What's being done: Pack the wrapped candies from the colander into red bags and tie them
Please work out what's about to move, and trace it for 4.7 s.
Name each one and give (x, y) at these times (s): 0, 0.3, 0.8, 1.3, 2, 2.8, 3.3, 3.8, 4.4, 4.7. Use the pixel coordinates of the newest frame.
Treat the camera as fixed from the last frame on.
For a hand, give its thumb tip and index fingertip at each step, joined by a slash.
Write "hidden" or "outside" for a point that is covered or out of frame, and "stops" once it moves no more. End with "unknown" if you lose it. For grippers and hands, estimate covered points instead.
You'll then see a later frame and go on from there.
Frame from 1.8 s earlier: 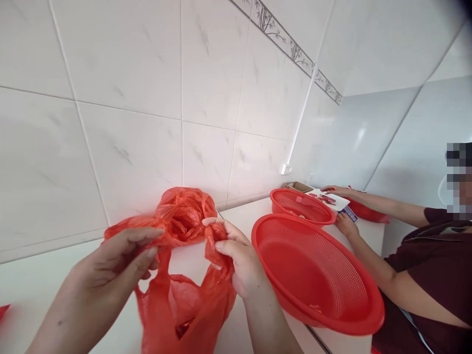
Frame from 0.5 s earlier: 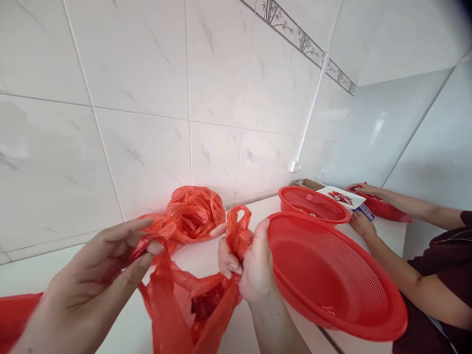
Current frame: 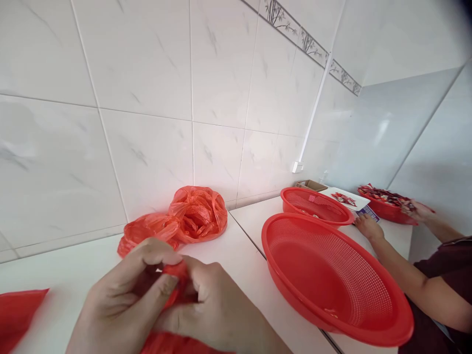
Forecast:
red plastic bag: (177, 320) (197, 314) (207, 312) (194, 312) (203, 300) (223, 298) (233, 303) outside outside outside
red plastic bag: (147, 232) (147, 232) (147, 232) (147, 232) (147, 232) (147, 232) (147, 232) (147, 232) (163, 252) (176, 311)
left hand: (172, 268)/(171, 260) (199, 287)/(193, 263) (183, 264)/(185, 271) (184, 257)/(185, 261) (191, 269)/(190, 279) unknown
right hand: (157, 317)/(162, 276) (193, 253)/(195, 279) (210, 247)/(182, 260) (222, 261)/(171, 275) (217, 254)/(197, 246) (231, 252)/(224, 248) (232, 246)/(230, 243) (231, 246)/(229, 244) (218, 258)/(214, 258) (187, 283)/(181, 277)

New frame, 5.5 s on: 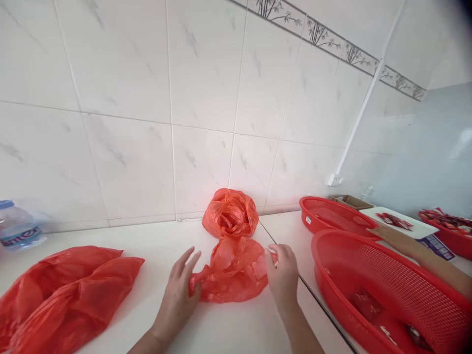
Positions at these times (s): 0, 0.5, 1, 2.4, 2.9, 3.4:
red plastic bag: (232, 270) (237, 274) (243, 287) (244, 289) (256, 311) (251, 301)
left hand: (199, 282)/(199, 257) (203, 277)/(203, 282) (215, 292)/(208, 302) (257, 322)/(261, 328) (222, 312)/(238, 298) (219, 291)/(207, 272)
right hand: (266, 253)/(266, 253) (244, 276)/(242, 276) unknown

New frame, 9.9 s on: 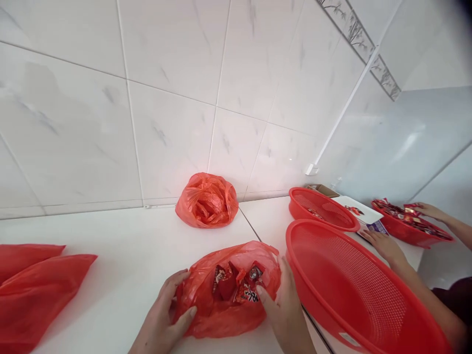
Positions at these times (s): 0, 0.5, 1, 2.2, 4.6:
red plastic bag: (227, 292) (226, 295) (227, 284) (231, 294) (133, 255)
left hand: (192, 301)/(190, 275) (182, 275)/(182, 265) (153, 218)/(142, 198) (227, 266)/(242, 250) (121, 247)/(149, 236)
right hand: (263, 284)/(281, 256) (265, 259)/(264, 266) (296, 218)/(294, 213) (242, 226)/(231, 243) (246, 237)/(243, 240)

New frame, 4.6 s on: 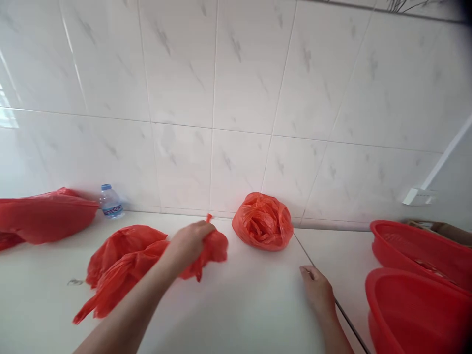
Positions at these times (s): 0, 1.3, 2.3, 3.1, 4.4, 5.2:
red plastic bag: (206, 250) (147, 243) stops
red plastic bag: hidden hidden (271, 221) (274, 282) (263, 273) (280, 315)
left hand: (201, 241)/(217, 238) (273, 232)/(272, 228) (278, 213)/(277, 209) (256, 278)/(253, 277) (213, 234)/(214, 226) (266, 266)/(262, 276)
right hand: (304, 269)/(301, 272) (307, 268)/(302, 272) (276, 264)/(276, 239) (309, 279)/(285, 271) (310, 290)/(308, 284) (276, 289)/(272, 290)

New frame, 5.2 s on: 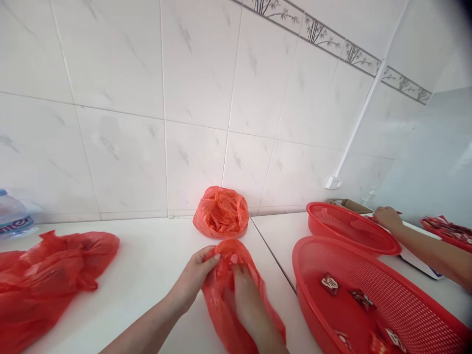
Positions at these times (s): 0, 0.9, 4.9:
red plastic bag: (232, 290) (221, 293) (231, 289)
bunch of wrapped candies: (361, 313) (361, 313) (237, 269)
left hand: (219, 250)/(217, 261) (205, 279)/(202, 271) (203, 273)/(202, 258)
right hand: (231, 270)/(228, 272) (243, 309)/(238, 304) (251, 279)/(239, 255)

